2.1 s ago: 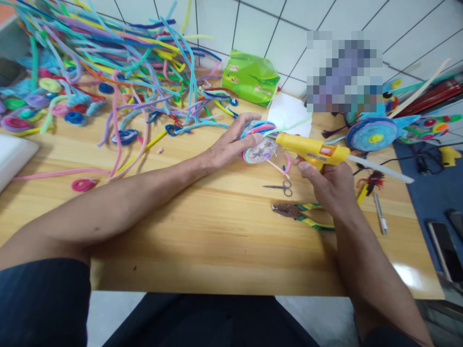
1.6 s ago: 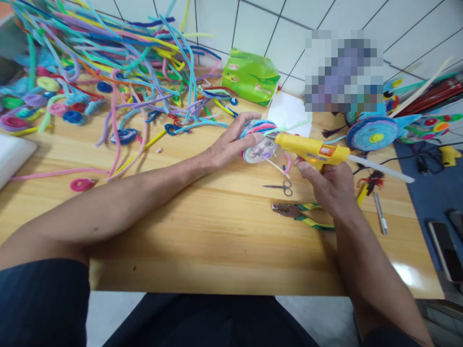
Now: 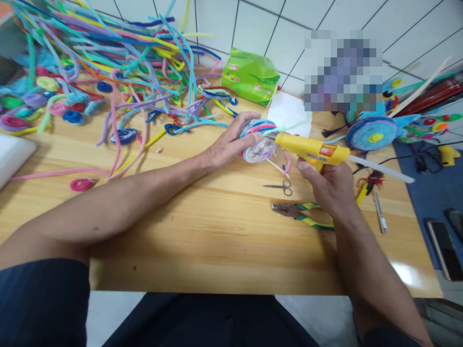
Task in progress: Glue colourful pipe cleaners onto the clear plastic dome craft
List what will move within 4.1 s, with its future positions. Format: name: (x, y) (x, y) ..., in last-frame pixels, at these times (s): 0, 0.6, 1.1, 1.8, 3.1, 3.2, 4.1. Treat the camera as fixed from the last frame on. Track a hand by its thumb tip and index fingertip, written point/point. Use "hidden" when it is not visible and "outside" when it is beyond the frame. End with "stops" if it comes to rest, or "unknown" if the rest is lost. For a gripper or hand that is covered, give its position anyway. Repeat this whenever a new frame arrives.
yellow hot glue gun: (313, 150) (312, 150) (312, 150) (316, 150) hidden hidden (355, 165)
pale green pipe cleaner: (290, 127) (291, 127) (290, 127) (290, 128) (287, 130) (288, 131) (275, 136)

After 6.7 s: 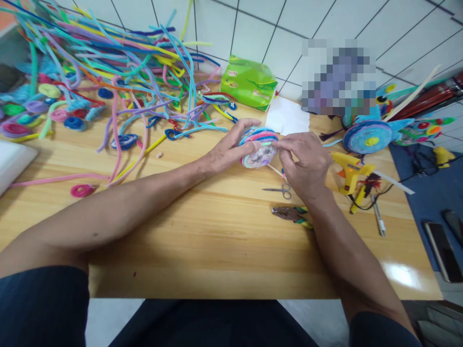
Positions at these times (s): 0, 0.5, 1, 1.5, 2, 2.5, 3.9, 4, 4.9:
pale green pipe cleaner: (273, 145) (272, 143) (271, 143) (270, 143) (271, 143) (270, 144) (272, 134) stops
right hand: (279, 147)/(266, 147) (280, 147)/(267, 145) (279, 147)/(265, 146) (279, 148)/(266, 147) (280, 147)/(267, 148) (279, 147)/(268, 147) (255, 165)/(268, 139) stops

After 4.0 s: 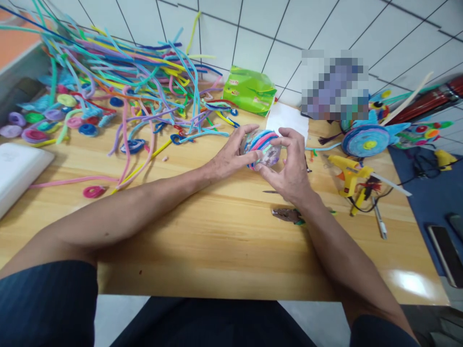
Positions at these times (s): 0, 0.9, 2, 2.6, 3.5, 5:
clear plastic dome craft with coloured rings: (263, 150) (262, 151) (262, 152) (260, 154) (262, 159) (260, 160)
pale green pipe cleaner: (273, 140) (270, 140) (268, 141) (269, 145) (277, 154) (279, 156)
left hand: (262, 155)/(260, 130) (262, 157)/(255, 132) (262, 151)/(255, 134) (263, 153)/(258, 135) (266, 161)/(263, 140) (266, 161)/(265, 141)
right hand: (256, 167)/(269, 143) (253, 166)/(268, 142) (254, 168)/(266, 140) (263, 163)/(269, 143) (274, 156)/(276, 155) (272, 158)/(276, 158)

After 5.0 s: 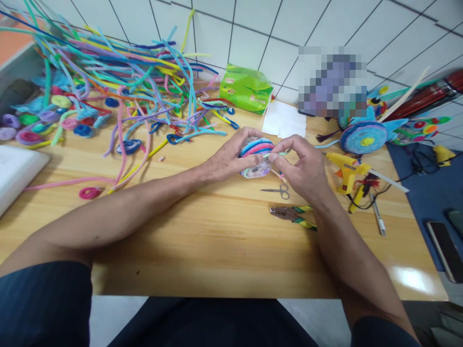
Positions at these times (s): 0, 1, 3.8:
pale green pipe cleaner: (276, 154) (274, 155) (279, 138)

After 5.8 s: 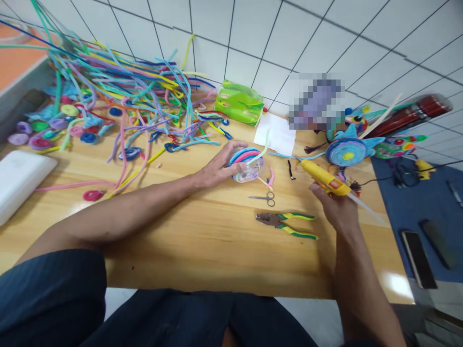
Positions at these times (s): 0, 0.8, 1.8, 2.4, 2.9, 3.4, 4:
yellow hot glue gun: (326, 179) (281, 190) (290, 173) (294, 171) (289, 173) stops
right hand: (309, 183)/(311, 182) (277, 189)/(270, 181) (269, 186)/(275, 192) (273, 181)/(277, 191) (270, 184)/(273, 189) stops

